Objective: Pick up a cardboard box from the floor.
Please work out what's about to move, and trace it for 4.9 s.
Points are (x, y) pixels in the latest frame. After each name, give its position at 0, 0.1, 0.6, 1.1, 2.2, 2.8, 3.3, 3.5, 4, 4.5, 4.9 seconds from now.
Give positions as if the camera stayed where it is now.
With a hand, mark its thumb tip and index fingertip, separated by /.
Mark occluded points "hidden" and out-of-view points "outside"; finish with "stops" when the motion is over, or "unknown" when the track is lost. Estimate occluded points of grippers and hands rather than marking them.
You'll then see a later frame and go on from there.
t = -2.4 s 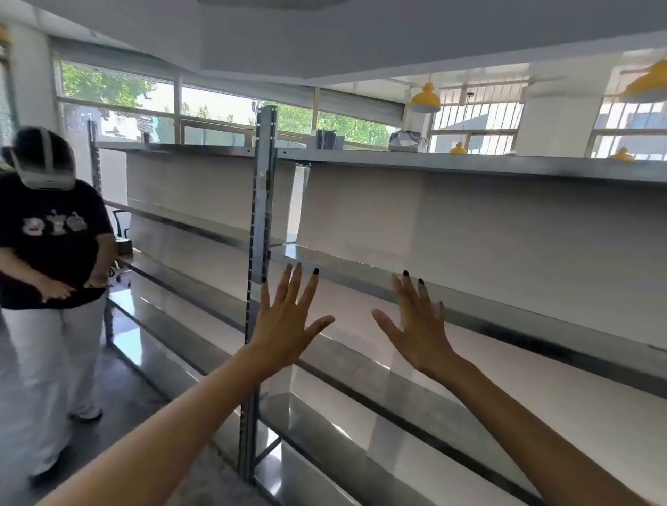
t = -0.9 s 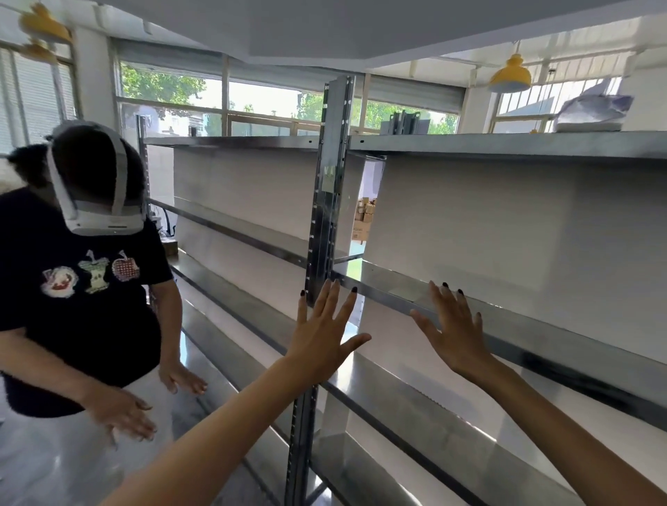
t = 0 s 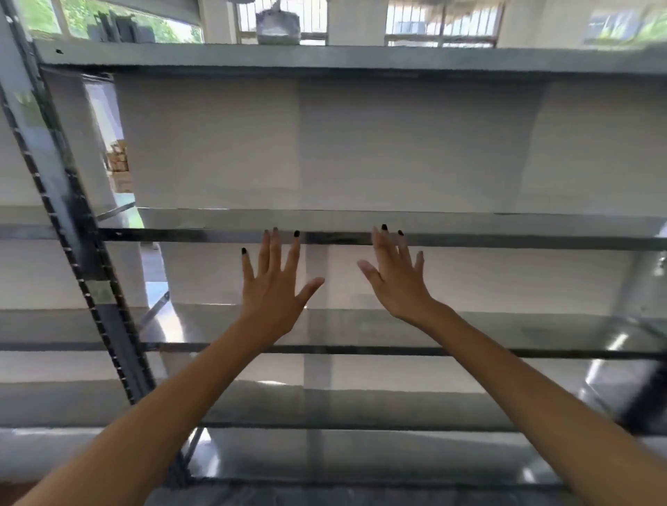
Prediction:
left hand: (321, 279)/(294, 233) (364, 287)/(336, 238) (659, 359)/(605, 285) outside outside outside outside outside outside outside outside
right hand: (361, 261)/(376, 227) (409, 267)/(424, 233) outside outside outside outside outside outside outside outside outside

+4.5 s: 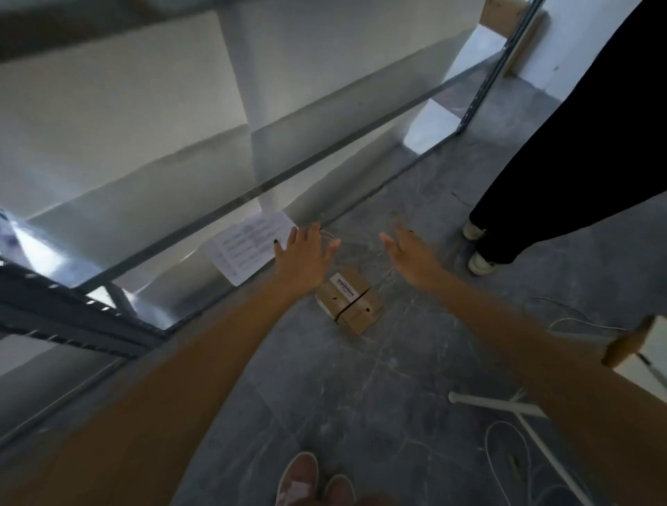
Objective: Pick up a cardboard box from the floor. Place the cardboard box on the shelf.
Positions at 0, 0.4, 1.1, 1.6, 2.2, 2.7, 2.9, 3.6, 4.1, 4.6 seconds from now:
taped cardboard box with green note and shipping label: (341, 291) (341, 291) (334, 269) (304, 241) outside hidden hidden hidden hidden hidden
left hand: (336, 240)/(314, 221) (330, 289)/(320, 289) (311, 286)/(304, 276) (216, 244)/(227, 225) unknown
right hand: (381, 235)/(389, 228) (358, 270)/(357, 275) (359, 262)/(358, 265) (347, 232)/(348, 239) unknown

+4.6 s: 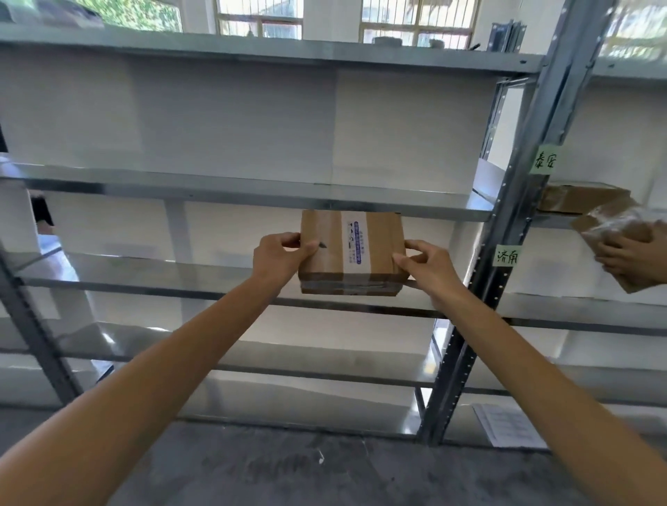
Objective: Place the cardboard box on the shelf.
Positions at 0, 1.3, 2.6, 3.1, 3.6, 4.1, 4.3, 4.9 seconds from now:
taped cardboard box with green note and shipping label: (352, 251) (338, 263) (352, 263) (352, 264) (354, 268) (363, 272) (369, 272) (376, 281)
left hand: (316, 241)/(304, 234) (298, 255)/(289, 242) (307, 250)/(310, 238) (307, 246)/(302, 247) (311, 268)/(312, 247) (319, 262)/(322, 246) (322, 246)/(328, 245) (345, 285)/(340, 258)
right hand: (394, 253)/(399, 241) (395, 241)/(388, 256) (401, 257)/(406, 266) (396, 245)/(400, 254) (404, 252)/(406, 261) (410, 255)/(412, 266) (416, 259)/(421, 269) (433, 256)/(427, 262)

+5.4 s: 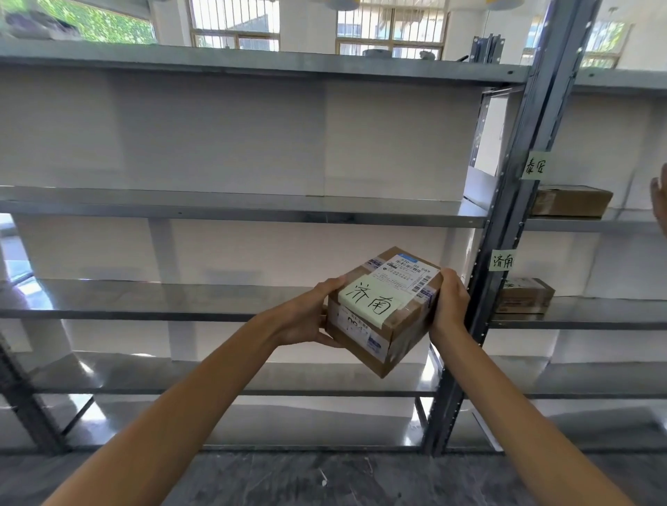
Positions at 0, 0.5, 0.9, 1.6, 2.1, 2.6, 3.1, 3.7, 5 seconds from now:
taped cardboard box with green note and shipping label: (384, 308) (368, 281) (364, 277) (365, 256) (362, 246) (332, 246) (227, 240) (141, 239) (10, 205)
left hand: (346, 279)/(354, 294) (338, 272)/(348, 281) (337, 271)/(359, 278) (328, 267)/(333, 257) (344, 276)/(332, 249) (308, 272)/(301, 247) (177, 250)/(194, 244) (87, 236)/(103, 227) outside
right hand: (439, 270)/(426, 274) (407, 242)/(385, 251) (398, 256)/(368, 259) (393, 260)/(396, 237) (366, 276)/(394, 226) (336, 281)/(362, 229) (265, 230)/(253, 221) (179, 221)/(163, 224) (50, 189)/(32, 193)

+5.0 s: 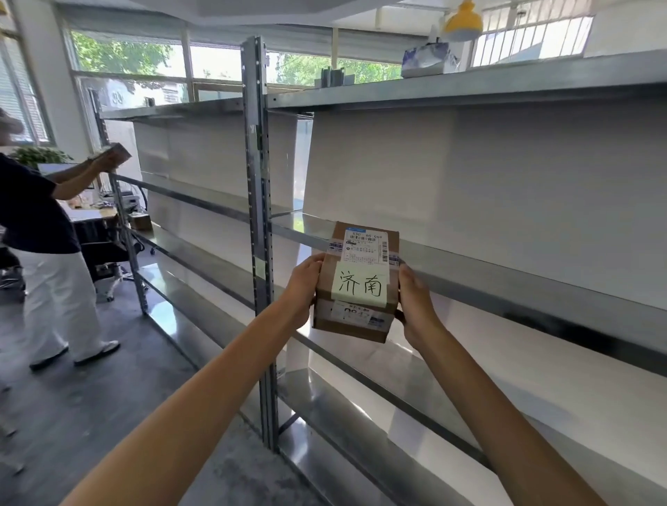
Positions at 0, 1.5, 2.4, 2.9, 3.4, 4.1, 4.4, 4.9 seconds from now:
taped cardboard box with green note and shipping label: (359, 280) (332, 214) (304, 206) stops
left hand: (325, 259)/(339, 257) (313, 203)/(319, 205) (291, 186)/(299, 197) (295, 197)/(301, 203) (291, 190)/(298, 195) (329, 171)/(337, 168) (338, 188)/(346, 184) (284, 213)/(291, 215)
right hand: (401, 266)/(379, 266) (356, 202)/(346, 206) (323, 197)/(320, 198) (321, 200)/(317, 201) (319, 196)/(319, 201) (335, 174)/(351, 171) (346, 187)/(362, 184) (295, 208)/(305, 203)

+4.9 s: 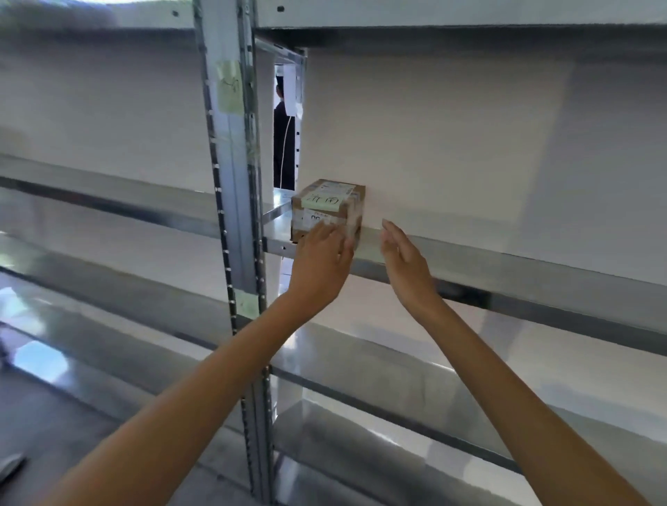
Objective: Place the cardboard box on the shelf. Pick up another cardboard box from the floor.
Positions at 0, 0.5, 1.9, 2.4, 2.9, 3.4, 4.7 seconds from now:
left hand: (347, 238)/(348, 236) (302, 291)/(294, 273) outside unknown
right hand: (383, 231)/(382, 216) (335, 255)/(337, 242) outside unknown

